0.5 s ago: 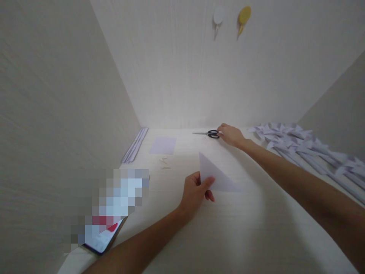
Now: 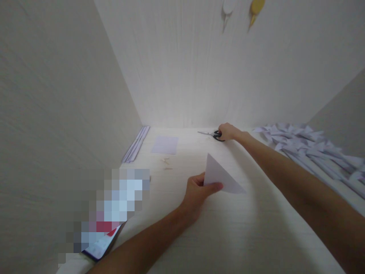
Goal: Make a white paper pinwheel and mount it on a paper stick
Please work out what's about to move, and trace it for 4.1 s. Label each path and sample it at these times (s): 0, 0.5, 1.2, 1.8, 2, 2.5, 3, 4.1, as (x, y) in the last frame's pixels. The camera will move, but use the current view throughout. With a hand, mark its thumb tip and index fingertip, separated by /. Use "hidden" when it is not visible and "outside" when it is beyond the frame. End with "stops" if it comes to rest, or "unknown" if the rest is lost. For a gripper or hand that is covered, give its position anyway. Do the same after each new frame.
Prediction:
white paper square: (220, 179) (217, 176) (211, 169) (218, 163) stops
black-handled scissors: (213, 135) (244, 153) (250, 196) (246, 218) stops
left hand: (222, 186)/(220, 180) (219, 184)/(217, 175) (216, 176)/(212, 173) (220, 175)/(219, 175) (221, 175)/(220, 176) stops
right hand: (219, 138)/(219, 137) (231, 166)/(233, 165) (243, 205)/(245, 215) (249, 233)/(255, 245) (248, 232)/(255, 245) (246, 232)/(256, 246) (248, 236)/(259, 249) (248, 235)/(256, 248)

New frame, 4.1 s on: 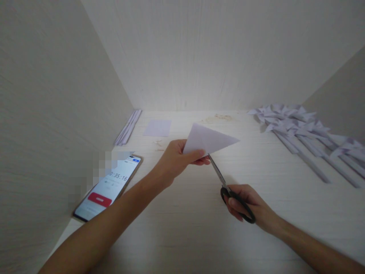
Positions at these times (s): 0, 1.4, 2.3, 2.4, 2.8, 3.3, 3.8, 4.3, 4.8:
white paper square: (205, 140) (203, 140) (219, 165) (217, 164) (215, 162) (199, 147) (216, 169) (224, 174) (216, 180)
black-handled scissors: (225, 186) (225, 185) (218, 120) (215, 117) (207, 117) (204, 117) (208, 117) stops
left hand: (208, 150)/(209, 151) (208, 149)/(209, 152) (219, 175)/(220, 187) (218, 174)/(219, 186) (216, 171)/(218, 182) (202, 156)/(204, 163) (216, 177)/(213, 181) (213, 176)/(218, 186) (199, 160)/(196, 180)
right hand: (228, 200)/(235, 211) (227, 199)/(233, 210) (223, 125)/(224, 125) (220, 122)/(221, 121) (211, 120)/(212, 119) (210, 117)/(210, 116) (245, 155)/(226, 163) (238, 167)/(228, 174) (229, 183)/(224, 173)

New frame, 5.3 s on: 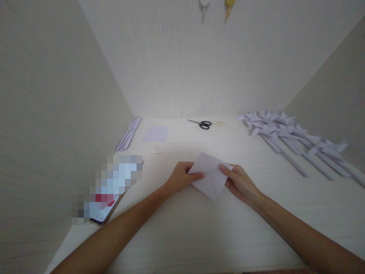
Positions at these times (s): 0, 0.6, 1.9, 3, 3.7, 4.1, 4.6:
white paper square: (210, 175) (203, 165) (198, 165) (191, 132) (204, 151) (207, 154) (204, 158)
black-handled scissors: (200, 123) (200, 123) (199, 123) (231, 148) (237, 160) (235, 162) (230, 162)
left hand: (205, 175)/(204, 173) (194, 158)/(192, 153) (199, 166)/(197, 160) (194, 130)/(191, 128) (207, 150)/(207, 149) (208, 152)/(208, 151) (204, 155)/(205, 153)
right hand: (219, 166)/(215, 169) (216, 168)/(212, 170) (204, 126)/(204, 125) (229, 159)/(226, 161) (216, 168)/(223, 168) (214, 172)/(223, 171) (213, 172)/(221, 170)

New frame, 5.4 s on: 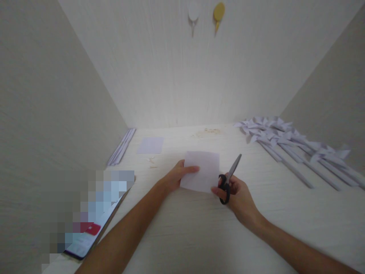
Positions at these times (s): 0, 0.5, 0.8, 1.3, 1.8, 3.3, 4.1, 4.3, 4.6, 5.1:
white paper square: (201, 171) (200, 172) (200, 171) (203, 175) (203, 176) (203, 176) (214, 164) (213, 163) (210, 167) (209, 167)
black-handled scissors: (228, 179) (228, 179) (227, 178) (230, 173) (230, 172) (230, 172) (240, 169) (242, 171) (236, 171) (234, 171)
left hand: (201, 170)/(201, 166) (201, 169)/(202, 166) (201, 169)/(201, 166) (204, 172)/(204, 169) (205, 173)/(205, 170) (204, 173)/(205, 170) (195, 163)/(205, 166) (212, 175)/(210, 175) (209, 170)/(202, 178) (208, 173)/(203, 184)
right hand: (211, 189)/(220, 185) (211, 189)/(220, 185) (211, 190)/(219, 187) (216, 181)/(215, 176) (215, 180)/(214, 176) (216, 181)/(214, 176) (222, 175)/(224, 171) (223, 175)/(225, 173) (218, 179)/(218, 173) (216, 180)/(217, 176)

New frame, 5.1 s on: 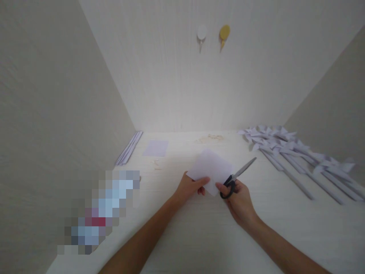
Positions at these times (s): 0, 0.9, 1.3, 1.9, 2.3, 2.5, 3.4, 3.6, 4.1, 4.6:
white paper square: (210, 171) (190, 168) (185, 156) (187, 154) stops
black-handled scissors: (234, 177) (227, 176) (220, 190) (212, 207) stops
left hand: (209, 178)/(204, 188) (199, 177)/(201, 191) (194, 165)/(195, 169) (196, 167)/(196, 167) (197, 168)/(197, 169) (196, 168)/(196, 169) stops
right hand: (216, 185)/(217, 180) (215, 182)/(215, 185) (215, 196)/(212, 211) (204, 212)/(212, 226) (203, 214)/(213, 226) (203, 214)/(213, 226) stops

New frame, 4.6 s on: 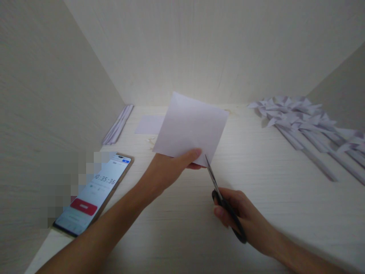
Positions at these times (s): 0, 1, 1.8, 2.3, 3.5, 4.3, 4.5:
white paper square: (191, 129) (192, 130) (193, 129) hidden (193, 128) (203, 139) (203, 139)

